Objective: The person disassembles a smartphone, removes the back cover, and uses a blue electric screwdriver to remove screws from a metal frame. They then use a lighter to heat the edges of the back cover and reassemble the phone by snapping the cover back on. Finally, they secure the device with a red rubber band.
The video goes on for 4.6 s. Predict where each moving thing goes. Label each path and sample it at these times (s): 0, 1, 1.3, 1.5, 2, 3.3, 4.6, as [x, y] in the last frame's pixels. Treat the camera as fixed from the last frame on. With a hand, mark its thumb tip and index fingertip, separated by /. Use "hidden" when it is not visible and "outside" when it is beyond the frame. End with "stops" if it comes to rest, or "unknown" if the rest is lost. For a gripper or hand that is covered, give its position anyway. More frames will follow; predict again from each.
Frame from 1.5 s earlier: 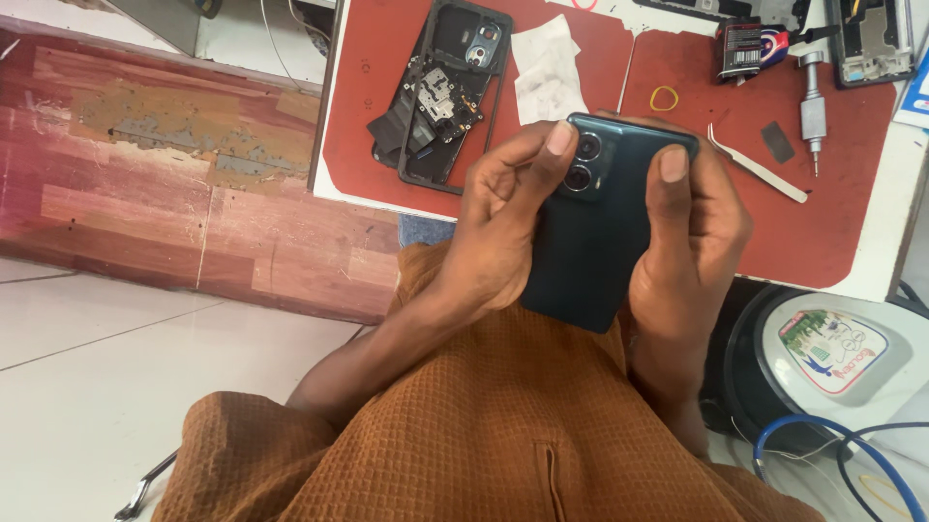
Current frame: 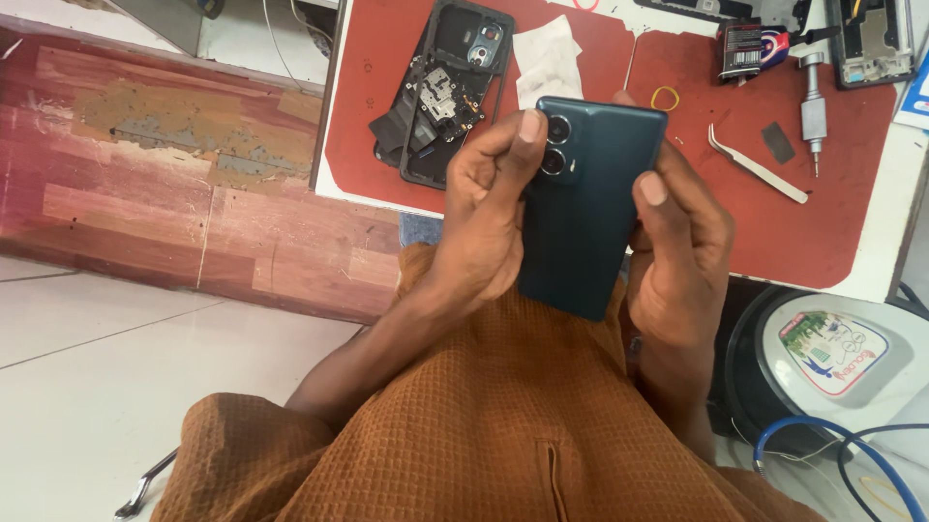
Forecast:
teal smartphone: [589, 206] [617, 201] [612, 199] [613, 198] [595, 219] [525, 154] [525, 158]
left hand: [524, 124]/[565, 143] [598, 220]/[592, 114] [588, 212]/[580, 116] [582, 198]/[575, 99] [569, 198]/[591, 119] [511, 114]/[560, 69] [567, 141]/[496, 41]
right hand: [642, 178]/[628, 120] [661, 200]/[621, 185] [657, 197]/[619, 177] [661, 205]/[630, 170] [658, 212]/[619, 209] [569, 257]/[550, 192] [537, 261]/[559, 214]

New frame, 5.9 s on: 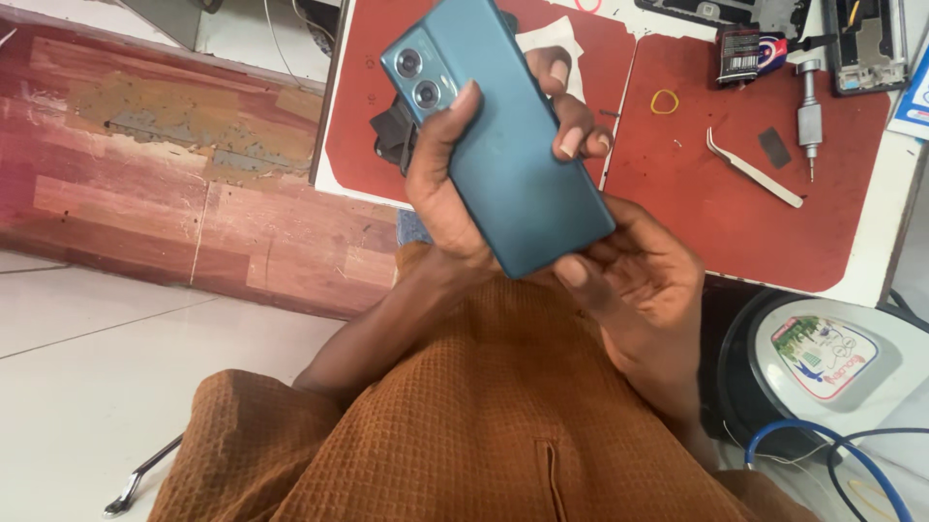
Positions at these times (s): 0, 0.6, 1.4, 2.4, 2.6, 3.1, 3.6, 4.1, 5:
teal smartphone: [501, 133] [495, 137] [570, 98] [612, 180] [611, 236] [554, 180] [560, 173] [558, 168] [572, 178]
bunch of yellow-green rubber bands: hidden hidden hidden outside outside outside outside [635, 60] [642, 97]
left hand: [461, 94]/[535, 97] [463, 93]/[509, 115] [557, 90]/[552, 52] [576, 194]/[551, 163] [589, 251]/[543, 212] [574, 145]/[583, 118] [584, 127]/[592, 119] [582, 124]/[578, 103] [613, 161]/[613, 142]
right hand: [573, 256]/[571, 199] [593, 221]/[559, 199] [627, 215]/[622, 176] [635, 231]/[620, 265] [618, 242]/[611, 253] [620, 146]/[624, 132] [603, 2]/outside [650, 58]/[650, 43] [630, 163]/[629, 148]

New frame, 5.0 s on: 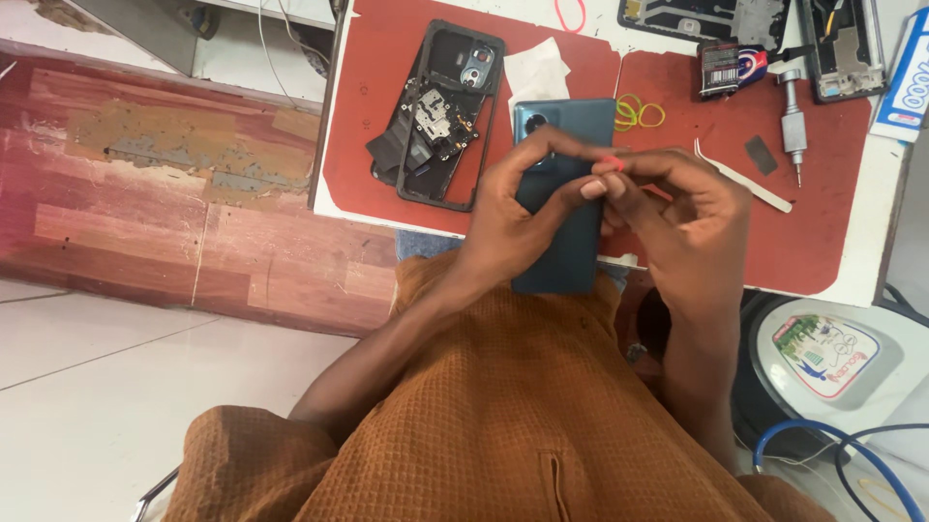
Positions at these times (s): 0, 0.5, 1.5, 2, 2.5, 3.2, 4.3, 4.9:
teal smartphone: [560, 196] [532, 171] [610, 192] [602, 266] [647, 169] [612, 258] [542, 210] [578, 240]
red rubber band: [611, 161] [699, 233] [677, 222] [628, 275] [750, 125] [612, 260] [569, 172] [603, 196]
yellow rubber band: [631, 106] [631, 106] [631, 106] [631, 106] [631, 106] [631, 106] [662, 116] hidden
left hand: [600, 179]/[599, 161] [578, 156]/[558, 151] [616, 196]/[640, 133] [610, 264]/[662, 193] [604, 130]/[615, 89] [553, 265]/[623, 213] [556, 191]/[556, 158] [570, 209]/[598, 212]
right hand: [616, 180]/[615, 165] [642, 277]/[649, 225] [633, 244]/[661, 204] [636, 344]/[625, 282] [676, 322]/[686, 238] [667, 279]/[630, 217] [680, 111]/[680, 111] [631, 211]/[605, 191]

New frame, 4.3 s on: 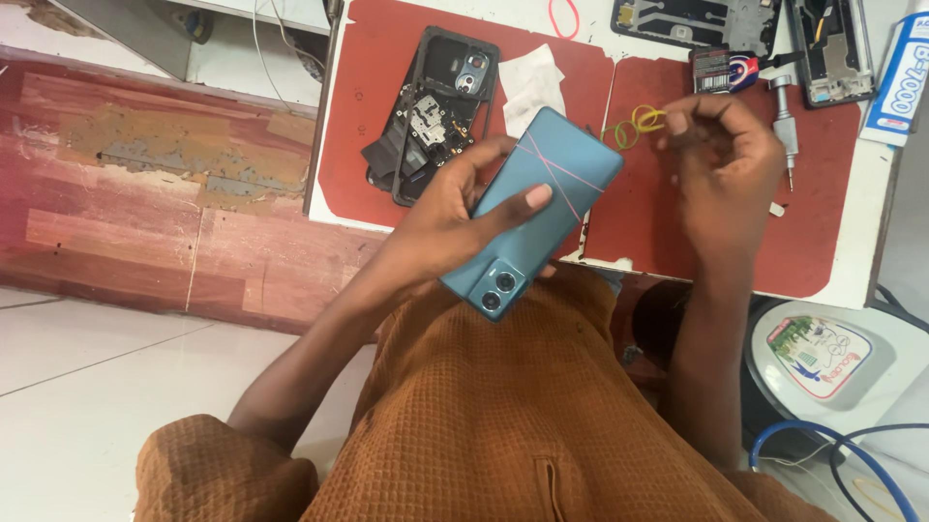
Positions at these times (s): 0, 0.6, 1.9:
teal smartphone: [533, 212] [568, 242] [612, 284]
red rubber band: [559, 174] [593, 197] [652, 278]
yellow rubber band: [650, 117] hidden [604, 289]
left hand: [546, 193]/[546, 159] [560, 211]/[588, 214] [570, 295]/[638, 241]
right hand: [668, 112]/[668, 112] [621, 213]/[595, 192] [598, 335]/[581, 232]

